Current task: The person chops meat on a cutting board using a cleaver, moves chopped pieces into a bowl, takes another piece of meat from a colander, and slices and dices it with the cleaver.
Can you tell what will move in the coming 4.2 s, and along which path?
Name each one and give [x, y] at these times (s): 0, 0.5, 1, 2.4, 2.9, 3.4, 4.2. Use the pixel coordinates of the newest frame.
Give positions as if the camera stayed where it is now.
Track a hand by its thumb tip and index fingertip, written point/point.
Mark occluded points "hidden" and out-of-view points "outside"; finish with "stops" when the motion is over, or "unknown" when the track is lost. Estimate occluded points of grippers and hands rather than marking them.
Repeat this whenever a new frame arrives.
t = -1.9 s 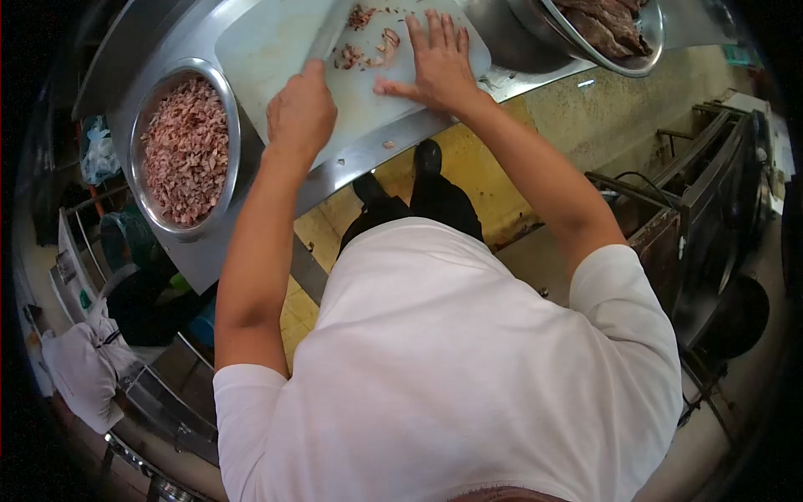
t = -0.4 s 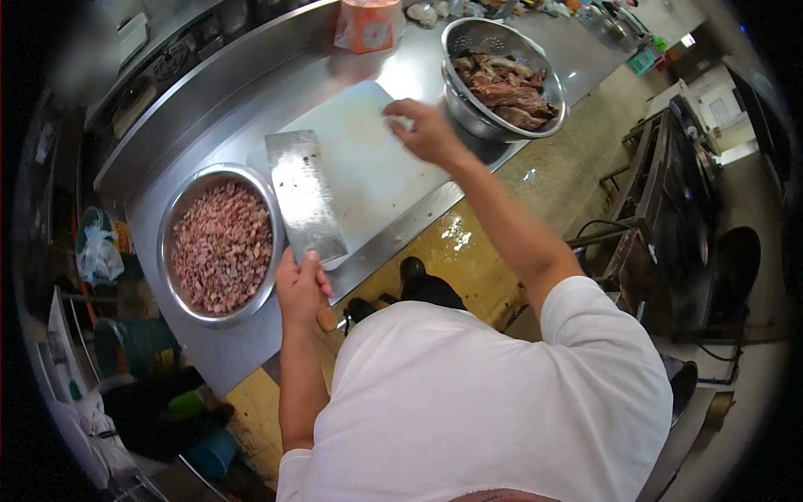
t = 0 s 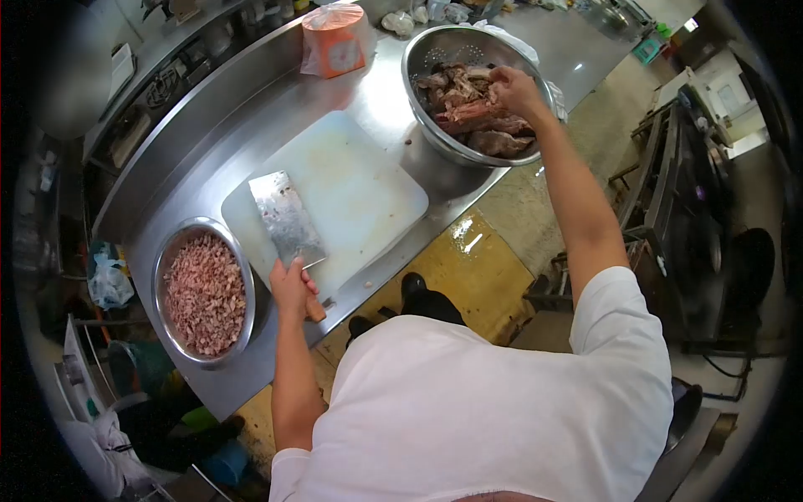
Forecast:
steel cleaver with wooden handle: [289, 223] [289, 219] [286, 219] [289, 250] [303, 217] [307, 177] [305, 241]
piece of cooked meat: hidden [467, 75] [475, 41] [332, 206] [302, 195] [340, 180] [346, 210]
left hand: [299, 257]/[296, 262] [298, 254]/[298, 257] [298, 255]/[297, 260] [301, 301]/[302, 308] [302, 281]/[296, 276] [299, 230]/[294, 222] [308, 285]/[302, 290]
right hand: [493, 82]/[488, 74] [475, 79]/[473, 69] [497, 50]/[494, 32] [362, 216]/[358, 188] [340, 201]/[338, 183] [345, 186]/[351, 182] [357, 216]/[362, 192]

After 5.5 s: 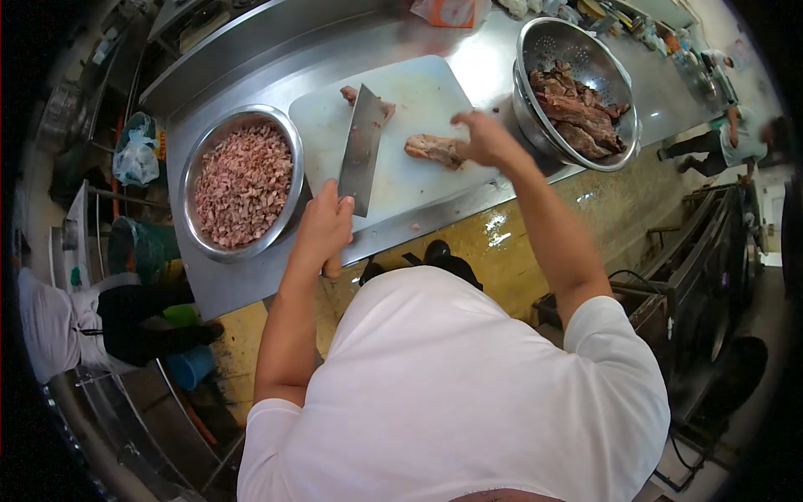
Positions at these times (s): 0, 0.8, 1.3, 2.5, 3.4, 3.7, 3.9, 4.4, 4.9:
steel cleaver with wooden handle: [360, 153] [393, 153] [400, 137] [393, 166] [411, 141] [418, 128] [391, 165] [414, 149] [421, 150]
piece of cooked meat: [435, 151] [408, 158] [410, 149] [409, 148] [412, 150] [413, 147] [414, 158] [424, 162] [421, 165]
left hand: [350, 198]/[340, 203] [372, 217]/[364, 210] [374, 203]/[372, 190] [371, 218]/[361, 213] [389, 198]/[377, 190] [399, 184]/[385, 179] [372, 206]/[358, 203] [388, 196]/[381, 188] [387, 221]/[382, 199]
right hand: [458, 141]/[457, 124] [420, 167]/[412, 156] [422, 158]/[419, 145] [421, 157]/[421, 145] [422, 157]/[421, 146] [423, 157]/[421, 146] [422, 163]/[414, 150] [427, 154]/[432, 137] [429, 153]/[432, 139]

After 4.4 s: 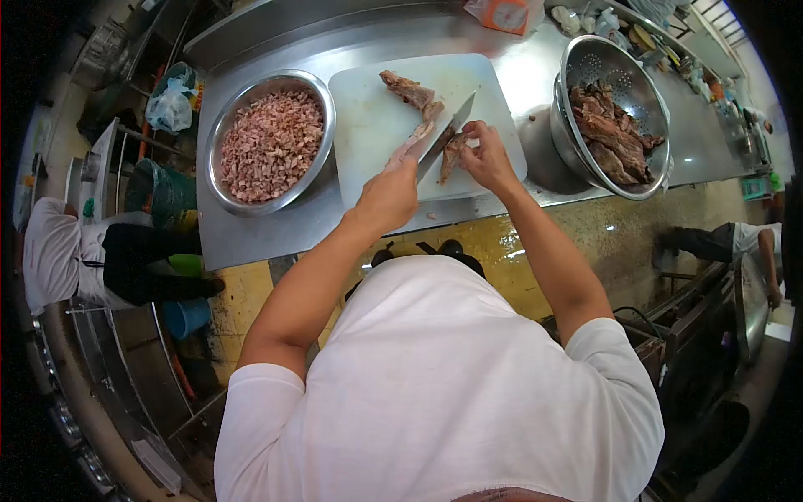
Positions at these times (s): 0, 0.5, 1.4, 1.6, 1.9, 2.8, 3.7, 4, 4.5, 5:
steel cleaver with wooden handle: [444, 138] [451, 140] [440, 150] [450, 134] [433, 153] [449, 137] [420, 135] [433, 142] [467, 135] [463, 141]
left hand: [410, 179]/[405, 170] [404, 202]/[403, 181] [398, 212]/[399, 196] [411, 189]/[409, 174] [400, 207]/[389, 202] [402, 196]/[401, 169] [392, 179]/[381, 177] [386, 197]/[388, 183] [422, 182]/[421, 169] [408, 188]/[412, 172]
right hand: [457, 147]/[465, 131] [458, 146]/[464, 133] [459, 146]/[460, 139] [460, 144]/[461, 137] [460, 144]/[460, 135] [458, 142]/[460, 133] [465, 160]/[458, 145] [464, 165]/[462, 154] [464, 162]/[463, 154] [468, 163]/[471, 153]

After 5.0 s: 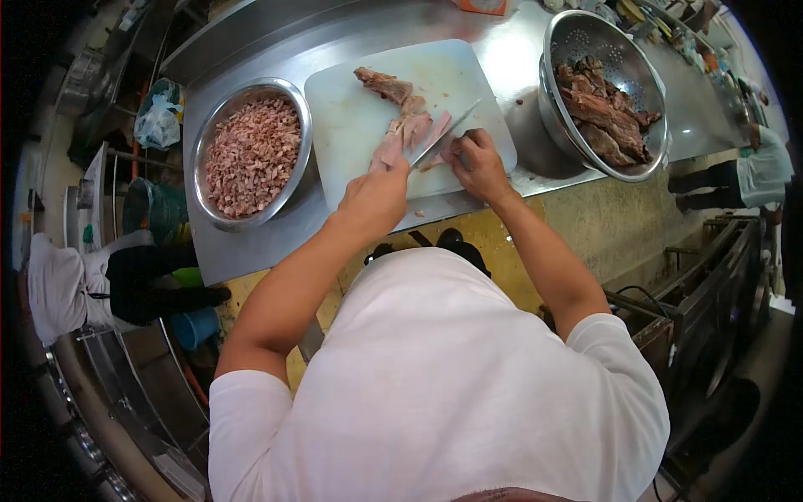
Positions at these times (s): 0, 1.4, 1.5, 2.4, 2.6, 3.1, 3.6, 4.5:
steel cleaver with wooden handle: [443, 136] [375, 141] [390, 144] [449, 153] [460, 135] [468, 134] [452, 141] [404, 147]
piece of cooked meat: [435, 158] [434, 135] [456, 113] [456, 154] [456, 152] [458, 151] [459, 149] [435, 142]
left hand: [390, 190]/[392, 173] [353, 188]/[347, 186] [368, 188]/[359, 185] [395, 208]/[395, 195] [410, 191]/[411, 176] [412, 186]/[416, 168] [415, 178]/[404, 171] [383, 213]/[377, 205]
right hand: [452, 156]/[455, 146] [439, 137]/[435, 123] [462, 119]/[461, 101] [464, 159]/[462, 149] [464, 156]/[465, 149] [467, 158]/[464, 152] [466, 156]/[465, 149] [434, 161]/[444, 127]

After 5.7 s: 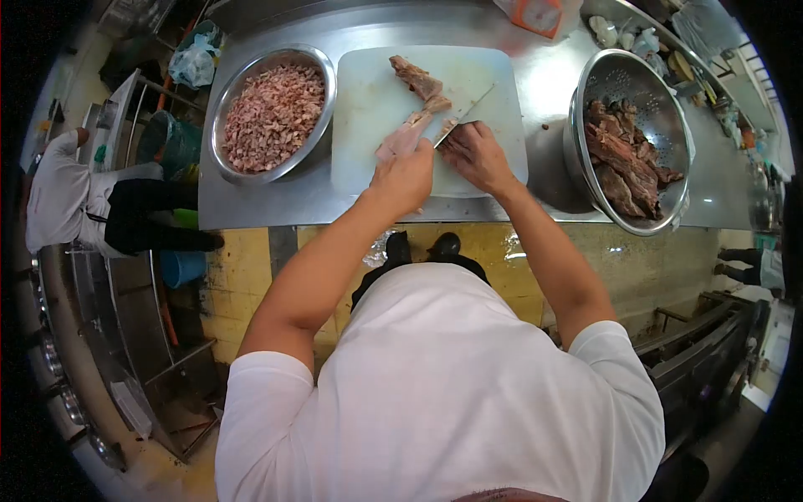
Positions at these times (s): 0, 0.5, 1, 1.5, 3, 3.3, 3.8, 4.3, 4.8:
steel cleaver with wooden handle: [462, 117] [457, 135] [474, 120] [467, 131] [474, 141] [470, 145] [486, 124] [494, 135] [482, 152]
piece of cooked meat: [449, 133] [455, 151] [459, 143] [456, 139] [451, 139] [453, 138] [451, 134] [456, 137] [458, 140]
left hand: [416, 173]/[416, 161] [409, 191]/[409, 175] [421, 173]/[422, 161] [418, 183]/[420, 169] [424, 192]/[426, 175] [423, 189]/[425, 173] [432, 173]/[437, 154] [431, 181]/[434, 165] [424, 194]/[429, 176]
right hand: [450, 155]/[452, 139] [454, 157]/[448, 143] [455, 157]/[453, 147] [458, 161]/[455, 149] [461, 167]/[462, 156] [463, 165]/[465, 153] [463, 169]/[464, 155] stops

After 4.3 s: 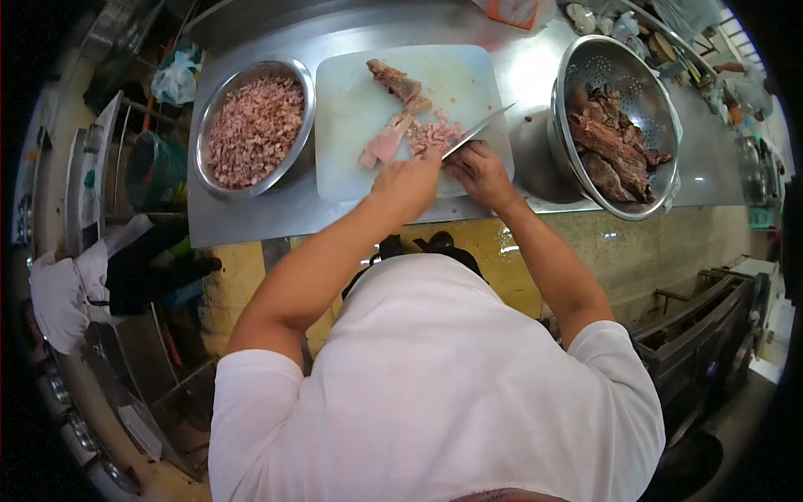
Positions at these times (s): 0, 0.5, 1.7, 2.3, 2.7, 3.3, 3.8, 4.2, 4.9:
steel cleaver with wooden handle: [476, 132] [464, 150] [465, 139] [455, 154] [469, 141] [476, 134] [477, 143] [479, 146] [368, 162]
pink slice of meat: [384, 142] [384, 142] [384, 142] [384, 142] [384, 142] [384, 142] [384, 142] [384, 142] [369, 129]
left hand: [416, 183]/[417, 167] [409, 197]/[413, 179] [405, 190]/[407, 180] [407, 190]/[410, 177] [413, 196]/[413, 186] [416, 186]/[420, 167] [422, 192]/[423, 181] [422, 199]/[425, 187] [336, 206]/[326, 203]
right hand: [454, 169]/[451, 155] [454, 169]/[451, 157] [454, 164]/[452, 154] [455, 163]/[455, 152] [455, 167]/[456, 158] [463, 163]/[462, 154] [465, 164]/[469, 156] [470, 169]/[470, 162] [459, 153]/[471, 120]

